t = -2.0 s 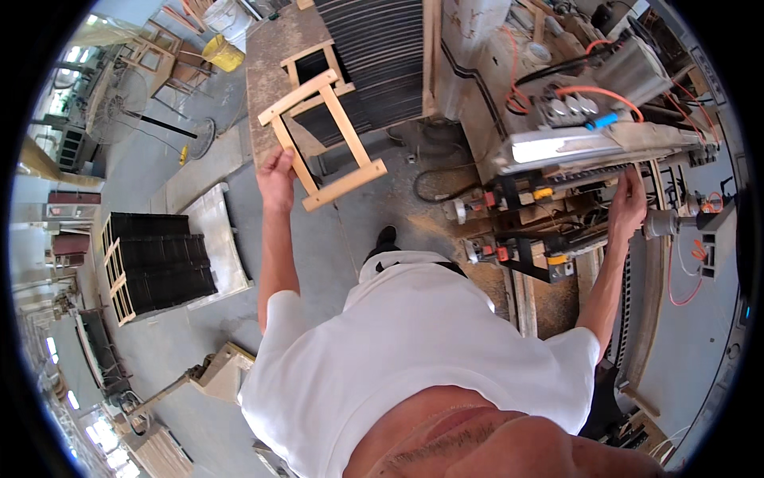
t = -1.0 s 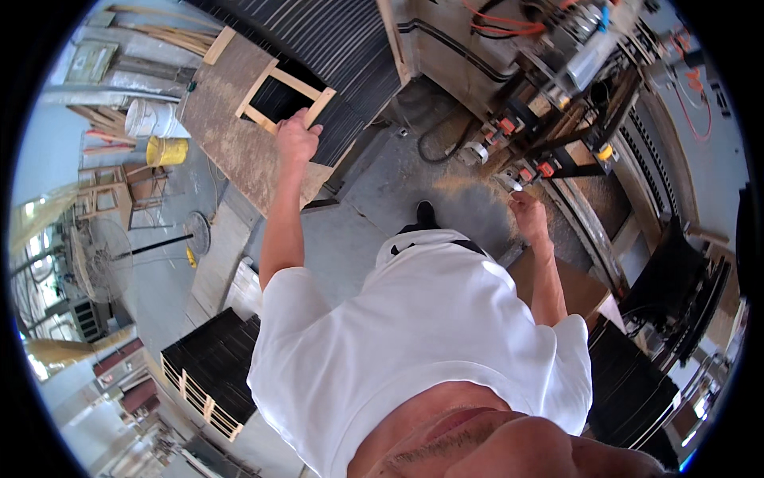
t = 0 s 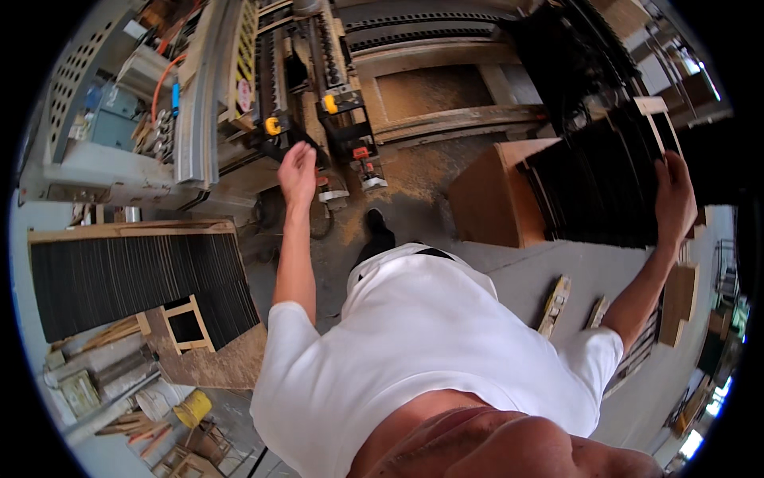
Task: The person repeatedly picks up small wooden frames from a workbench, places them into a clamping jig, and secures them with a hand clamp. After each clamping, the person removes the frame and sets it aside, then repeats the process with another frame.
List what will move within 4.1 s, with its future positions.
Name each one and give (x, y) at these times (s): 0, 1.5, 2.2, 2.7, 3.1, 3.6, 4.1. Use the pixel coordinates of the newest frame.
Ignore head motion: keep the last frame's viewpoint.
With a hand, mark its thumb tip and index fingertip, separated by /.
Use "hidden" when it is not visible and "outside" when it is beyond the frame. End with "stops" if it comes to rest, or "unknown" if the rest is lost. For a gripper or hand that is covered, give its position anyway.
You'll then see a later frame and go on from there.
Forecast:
small wooden frame: (277, 14) (286, 118) (295, 192) (304, 211) (294, 236) (234, 335) (190, 333)
small wooden frame: (666, 161) (287, 46) (274, 19) (277, 20) (280, 17) (268, 20) hidden
left hand: (311, 150)/(304, 142) (304, 163)/(302, 156) (312, 223)/(313, 221) (318, 226)/(321, 227) (315, 241)/(313, 245) (253, 357)/(251, 356) (195, 352)/(200, 352)
right hand: (664, 162)/(669, 154) (290, 62)/(284, 59) (281, 32)/(273, 33) (284, 26)/(281, 26) (279, 24)/(280, 24) (262, 25)/(260, 22) (288, 131)/(283, 125)

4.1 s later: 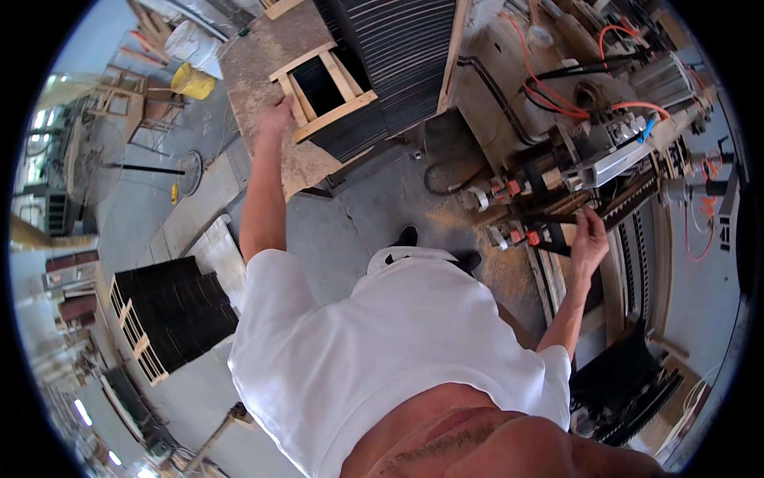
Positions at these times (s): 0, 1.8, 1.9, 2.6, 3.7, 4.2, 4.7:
small wooden frame: hidden (672, 183) (672, 183) (653, 174) (520, 243) (497, 237) (478, 228)
small wooden frame: hidden outside outside (664, 361) (652, 158) (656, 152) (660, 156)
left hand: (292, 96)/(292, 100) (601, 207)/(602, 202) (611, 202)/(611, 197) (644, 158)/(641, 157) (488, 247)/(484, 238) (476, 239)/(471, 233) (465, 236)/(455, 228)
right hand: (583, 217)/(586, 209) outside outside (637, 380)/(646, 377) (644, 165)/(645, 153) (648, 161)/(648, 156) (654, 163)/(652, 158)

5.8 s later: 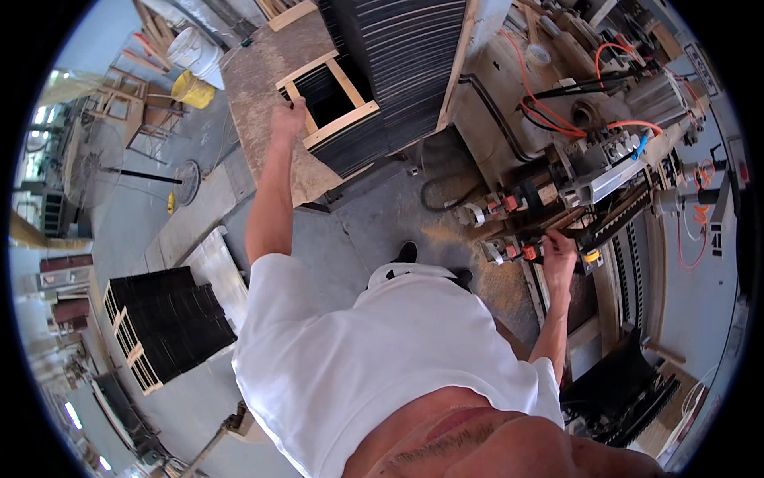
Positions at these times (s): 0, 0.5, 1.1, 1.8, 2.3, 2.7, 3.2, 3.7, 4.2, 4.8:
small wooden frame: (650, 166) (650, 166) (650, 166) (650, 166) (644, 175) (620, 212) (561, 248) (531, 257) (482, 253) (464, 237)
small wooden frame: outside outside outside outside (640, 384) (640, 253) (629, 170) (639, 156) (643, 152) (647, 152)
left hand: (304, 98)/(295, 105) (356, 129)/(348, 108) (447, 197)/(447, 180) (617, 204)/(611, 195) (642, 163)/(632, 161) (601, 216)/(603, 212) (531, 254)/(532, 245) (508, 256)/(508, 254) (471, 252)/(469, 247) (454, 244)/(447, 234)
right hand: (546, 238)/(548, 232) (516, 259)/(519, 253) (584, 396)/(595, 393) outside (623, 401)/(634, 396) (638, 268)/(643, 262) (628, 184)/(627, 176) (641, 168)/(640, 160) (642, 161)/(642, 164) (644, 162)/(643, 160)

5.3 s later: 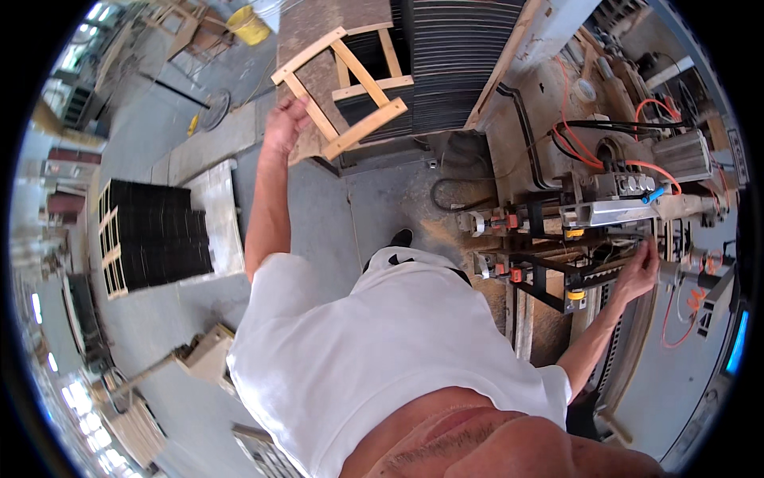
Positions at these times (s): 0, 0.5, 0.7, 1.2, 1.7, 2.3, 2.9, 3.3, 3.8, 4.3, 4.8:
small wooden frame: (338, 93) (369, 60) (373, 50) (373, 59) stops
small wooden frame: (663, 239) hidden hidden hidden (660, 235) (660, 235) (641, 250) (573, 267) (511, 249) (482, 228) (478, 227)
small wooden frame: outside outside outside outside outside outside (609, 377) (637, 260) (657, 235) (663, 234) (661, 226)
left hand: (305, 98)/(308, 95) (346, 51)/(337, 50) (383, 74)/(372, 52) (395, 90)/(389, 61) (485, 261)/(494, 250) (632, 258)/(627, 248) (632, 247)/(631, 246) (543, 261)/(547, 256) (482, 252)/(482, 245) (460, 232)/(459, 228) (459, 236)/(454, 227)
right hand: (645, 244)/(652, 238) (522, 277)/(526, 272) (509, 283)/(513, 279) (507, 329)/(514, 324) outside outside (592, 391)/(602, 389) (624, 267)/(627, 259) (642, 243)/(644, 235) (651, 235)/(652, 230) (649, 233)/(650, 229)

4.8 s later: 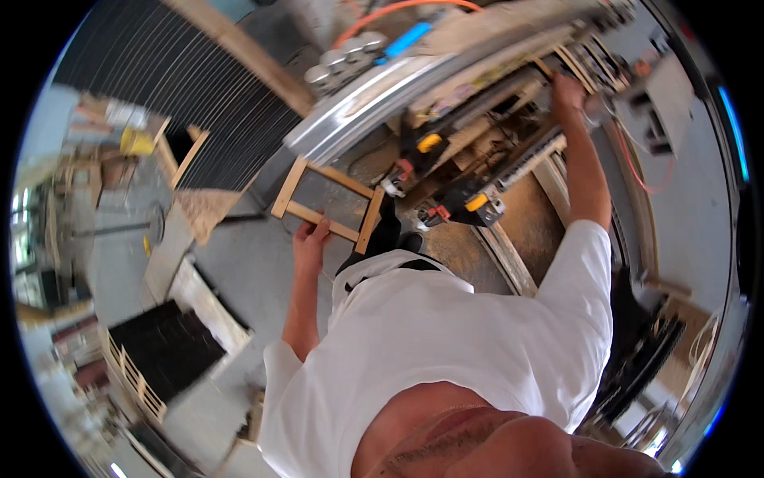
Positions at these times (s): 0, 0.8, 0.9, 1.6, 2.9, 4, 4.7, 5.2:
small wooden frame: (328, 203) (185, 140) (189, 135) (183, 130) (178, 139) stops
small wooden frame: (566, 69) (572, 75) (572, 75) (572, 75) (572, 75) (490, 155) (360, 208) (351, 209)
small wooden frame: outside outside outside outside outside (556, 159) (571, 82) (573, 74)
left hand: (325, 220)/(324, 213) (161, 158)/(164, 156) (165, 148)/(169, 148) (211, 152)/(204, 133) (484, 155)/(487, 144) (466, 154)/(472, 154) (337, 219)/(341, 213) (334, 215)/(338, 212)
right hand: (558, 86)/(557, 81) (473, 182)/(478, 172) (457, 193)/(461, 184) (404, 253)/(410, 246) outside (540, 174)/(544, 163) (554, 93)/(551, 81) (560, 83)/(555, 75)

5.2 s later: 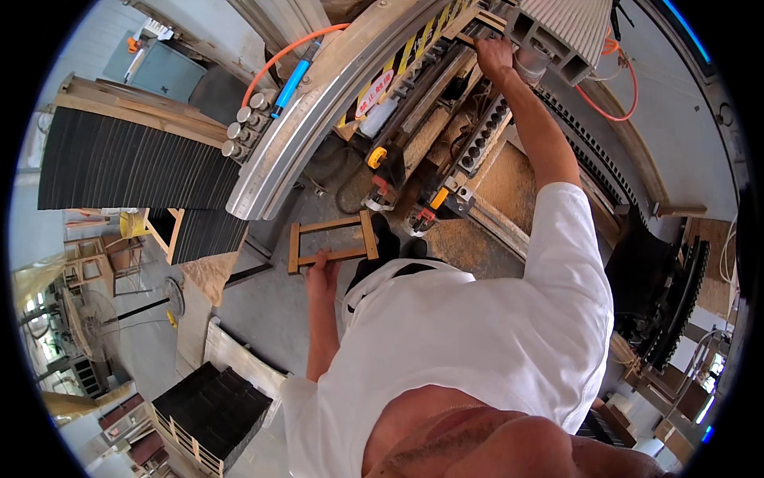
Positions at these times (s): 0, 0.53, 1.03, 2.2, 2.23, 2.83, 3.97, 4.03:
small wooden frame: (332, 243) (314, 249) (196, 274) (159, 223) (158, 222) (160, 229) stops
small wooden frame: (489, 33) (487, 36) (445, 54) hidden hidden (471, 201) (495, 44) (496, 44)
small wooden frame: (558, 458) (558, 458) (558, 458) (558, 458) (558, 458) (551, 454) (582, 348) (578, 324)
left hand: (320, 253)/(324, 248) (310, 260)/(310, 256) (186, 296)/(188, 292) (188, 224)/(177, 213) (188, 224)/(177, 212) (192, 211)/(179, 206) (478, 36)/(476, 43) (479, 37)/(478, 43)
right hand: (485, 48)/(478, 41) (490, 49)/(487, 44) (448, 53)/(447, 43) (389, 276)/(392, 267) (394, 280)/(397, 269) (527, 457)/(541, 458) (543, 402)/(553, 396) (544, 378)/(554, 371)

